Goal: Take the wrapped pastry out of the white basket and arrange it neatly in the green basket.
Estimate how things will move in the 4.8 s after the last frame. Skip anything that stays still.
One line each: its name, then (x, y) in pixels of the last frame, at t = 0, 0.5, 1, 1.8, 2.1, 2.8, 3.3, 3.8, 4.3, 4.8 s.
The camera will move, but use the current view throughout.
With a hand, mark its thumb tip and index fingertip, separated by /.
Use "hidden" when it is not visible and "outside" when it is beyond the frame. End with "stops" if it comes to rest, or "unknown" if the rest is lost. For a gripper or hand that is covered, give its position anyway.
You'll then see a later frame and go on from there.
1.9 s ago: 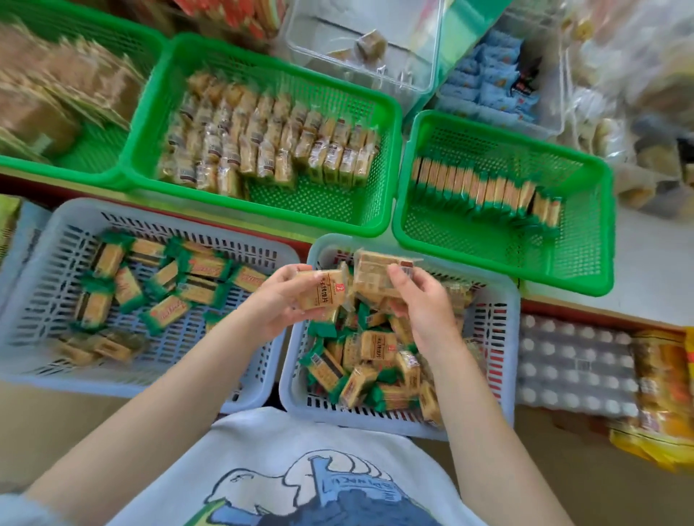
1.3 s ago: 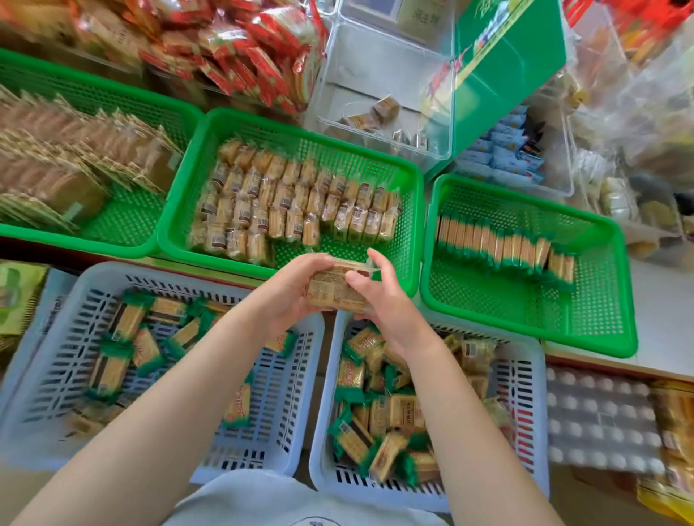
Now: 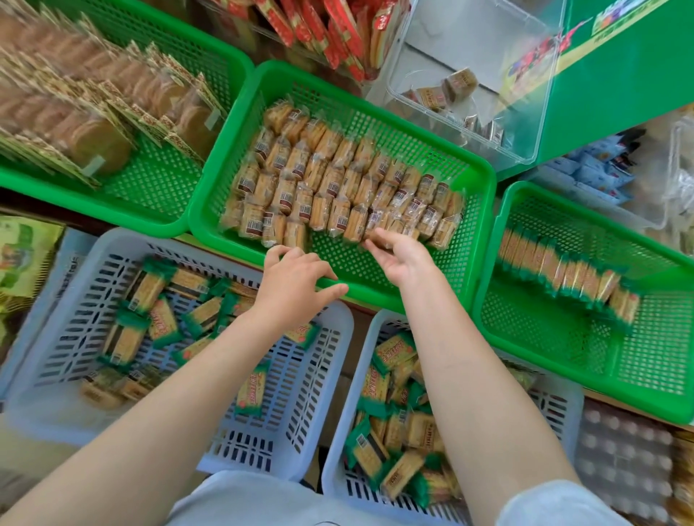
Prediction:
clear-wrapped pastry: (376, 224) (391, 242) stops
clear-wrapped pastry: (396, 229) (406, 250) stops
green-edged pastry packet: hidden hidden hidden (403, 434) (382, 424) (368, 395) (365, 405) (435, 389) (390, 338) (527, 378)
green-edged pastry packet: hidden hidden hidden hidden hidden (417, 403) (436, 403) (425, 410) (397, 324) (512, 391)
left hand: (350, 279)/(334, 274) (348, 277)/(334, 270) (357, 396)/(340, 377) (409, 444)/(402, 426) (385, 437)/(376, 425) (372, 405)/(360, 399) (368, 415)/(356, 406) (407, 358)/(424, 377) (396, 338)/(388, 317) (538, 349)/(541, 334)
right hand: (369, 237)/(395, 240) (376, 255)/(393, 253) (398, 387)/(402, 387) (446, 422)/(437, 419) (428, 439)/(439, 409) (421, 413)/(422, 402) (428, 403)/(435, 407) (469, 395)/(465, 383) (403, 363)/(409, 332) (527, 383)/(520, 371)

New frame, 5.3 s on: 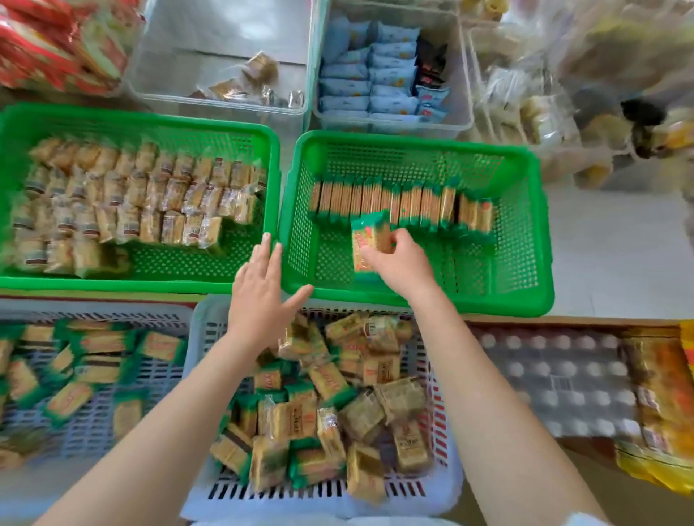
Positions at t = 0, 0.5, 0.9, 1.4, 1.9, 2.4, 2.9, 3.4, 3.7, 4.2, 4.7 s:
green-edged pastry packet: (368, 246) (308, 248) stops
green-edged pastry packet: (382, 237) (319, 247) stops
clear-wrapped pastry: (362, 414) (362, 414) (362, 414) (360, 406) (359, 407) (365, 412) (369, 371) (310, 396) (267, 409) (203, 417) (76, 395)
clear-wrapped pastry: hidden hidden hidden (274, 413) (299, 399) (310, 381) (326, 385) (302, 402) (262, 415) (209, 400) (92, 376)
clear-wrapped pastry: hidden hidden hidden hidden hidden hidden hidden hidden (333, 423) (261, 406) (105, 378)
left hand: (310, 283)/(277, 240) (305, 285)/(273, 241) (278, 301)/(273, 273) (282, 429)/(280, 392) (292, 392)/(289, 374) (307, 389)/(304, 369) (334, 415)/(327, 353) (300, 390)/(285, 363) (262, 405)/(249, 376) (209, 394)/(209, 382) (65, 361)/(115, 353)
right hand: (363, 247)/(378, 244) (305, 253)/(323, 259) (348, 302)/(348, 311) (340, 407)/(344, 392) (362, 413)/(365, 390) (365, 415)/(369, 395) (381, 368)/(369, 357) (329, 379)/(315, 368) (314, 426)/(339, 405) (253, 423)/(250, 395) (65, 354)/(88, 309)

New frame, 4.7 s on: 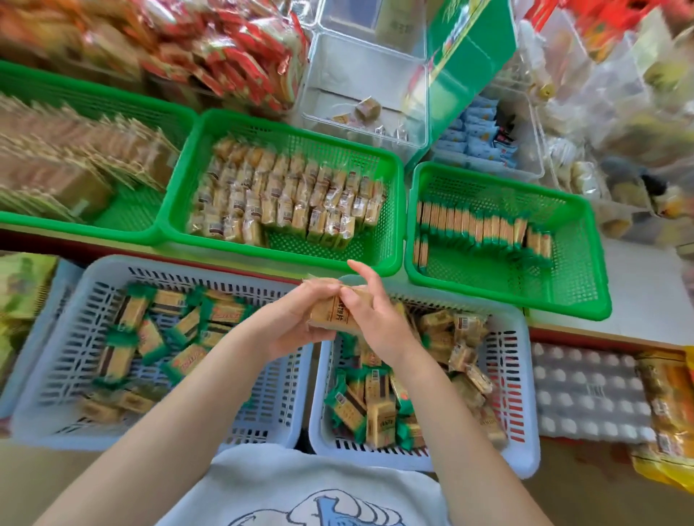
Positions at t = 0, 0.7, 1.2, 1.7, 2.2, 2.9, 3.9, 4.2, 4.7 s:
clear-wrapped pastry: (334, 317) (282, 234) (268, 237) (264, 234) (263, 232) (263, 232) (263, 232) (263, 232) hidden
clear-wrapped pastry: (336, 307) (293, 232) (284, 231) (282, 230) (280, 235) (280, 235) (280, 235) (280, 235) hidden
clear-wrapped pastry: (340, 311) (304, 227) (301, 230) (298, 234) (295, 238) (295, 238) (295, 238) (295, 238) hidden
clear-wrapped pastry: (381, 423) (381, 423) (381, 423) (381, 423) (381, 423) (383, 408) (338, 349) (363, 326) (366, 245)
clear-wrapped pastry: hidden hidden hidden hidden hidden (402, 323) (404, 319) (381, 314) (380, 242)
left hand: (342, 288)/(360, 291) (249, 248)/(239, 240) (248, 248)/(239, 248) (247, 245)/(240, 239) (291, 299)/(290, 286) (328, 379)/(315, 350) (336, 345)/(332, 337) (356, 296)/(369, 312) (324, 244)/(315, 231)
right hand: (338, 285)/(343, 258) (273, 223)/(322, 202) (257, 221)/(318, 201) (254, 225)/(314, 200) (350, 285)/(354, 290) (389, 379)/(396, 383) (411, 311)/(412, 323) (382, 308)/(379, 307) (371, 238)/(390, 239)

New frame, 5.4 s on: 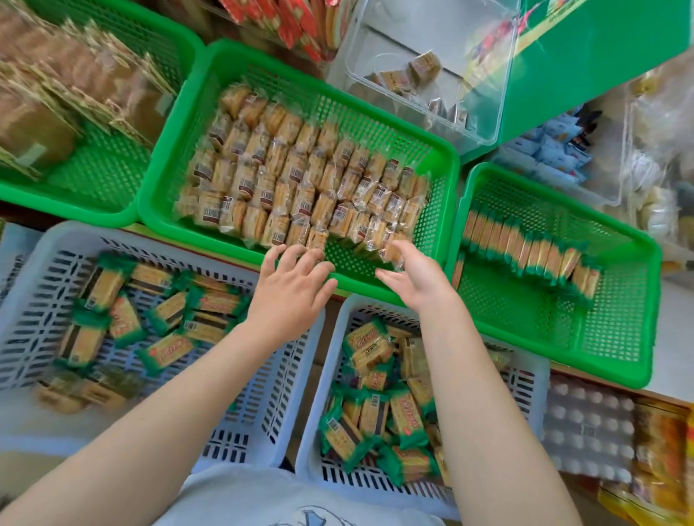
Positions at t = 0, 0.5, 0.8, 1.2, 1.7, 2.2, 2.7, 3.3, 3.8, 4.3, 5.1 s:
green-edged pastry packet: (373, 415) (373, 415) (373, 415) (374, 417) (390, 417) (344, 439) (344, 439) (344, 439) (342, 438) (339, 438) (404, 461)
green-edged pastry packet: (342, 439) (342, 439) (342, 439) (342, 439) (342, 439) (352, 440) (351, 402) (362, 404) (355, 419) (347, 433) (411, 419)
left hand: (330, 280)/(322, 275) (332, 279)/(324, 275) (322, 284)/(321, 271) (331, 402)/(301, 373) (328, 402)/(303, 376) (328, 401)/(303, 376) (306, 399)/(289, 382) (322, 418)/(300, 388) (320, 419)/(299, 388) (321, 419)/(299, 389) (412, 423)/(409, 419)
right hand: (392, 242)/(398, 251) (395, 246)/(399, 242) (418, 335)/(411, 330) (378, 407)/(393, 390) (394, 413)/(401, 407) (349, 439)/(364, 419) (330, 407)/(382, 394) (334, 413)/(389, 378) (332, 410)/(334, 391) (332, 411)/(359, 391) (391, 424)/(415, 372)

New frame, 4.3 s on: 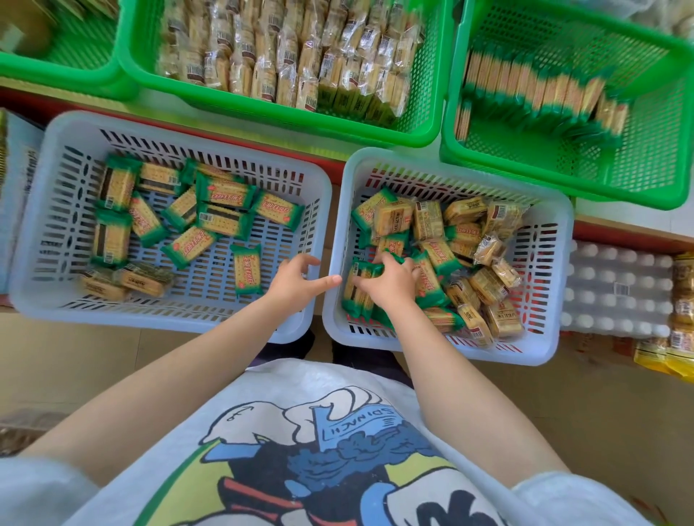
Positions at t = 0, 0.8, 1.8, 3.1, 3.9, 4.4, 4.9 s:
green-edged pastry packet: (361, 291) (411, 234) (569, 154) (487, 130) stops
green-edged pastry packet: (371, 298) (419, 223) (562, 153) (498, 133) stops
clear-wrapped pastry: hidden hidden hidden hidden (484, 257) (455, 262) (475, 263)
clear-wrapped pastry: hidden hidden hidden (487, 288) (487, 288) (503, 281) (487, 261)
left hand: (341, 273)/(318, 259) (419, 214)/(419, 227) (604, 119)/(572, 102) (477, 229)/(470, 217) (498, 257)/(481, 256) (460, 267)/(451, 247) (490, 251)/(470, 249)
right hand: (352, 275)/(377, 260) (399, 214)/(420, 177) (566, 156)/(545, 159) (531, 220)/(523, 223) (515, 250)/(512, 251) (504, 278)/(508, 270) (523, 244)/(516, 237)

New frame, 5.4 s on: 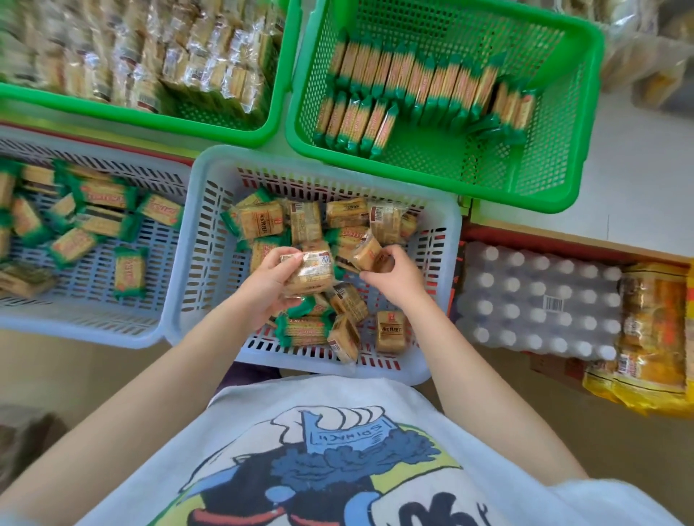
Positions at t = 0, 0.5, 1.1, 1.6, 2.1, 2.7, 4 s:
clear-wrapped pastry: (308, 277) (316, 250) (137, 179) (154, 85) (174, 98) (158, 94) (159, 95)
clear-wrapped pastry: (311, 268) (319, 245) (138, 169) (162, 75) (183, 85) hidden (177, 100)
clear-wrapped pastry: (367, 252) (323, 238) (142, 157) (178, 63) hidden hidden (198, 103)
left hand: (302, 257)/(305, 256) (292, 203)/(316, 222) (97, 115)/(170, 127) (103, 136)/(85, 82) (110, 138)/(91, 88) (112, 144)/(95, 93) (183, 217)/(183, 210)
right hand: (360, 270)/(379, 251) (322, 263)/(332, 212) (132, 133)/(175, 147) (148, 58)/(235, 43) (155, 89)/(235, 53) (136, 61)/(219, 43) (258, 212)/(263, 216)

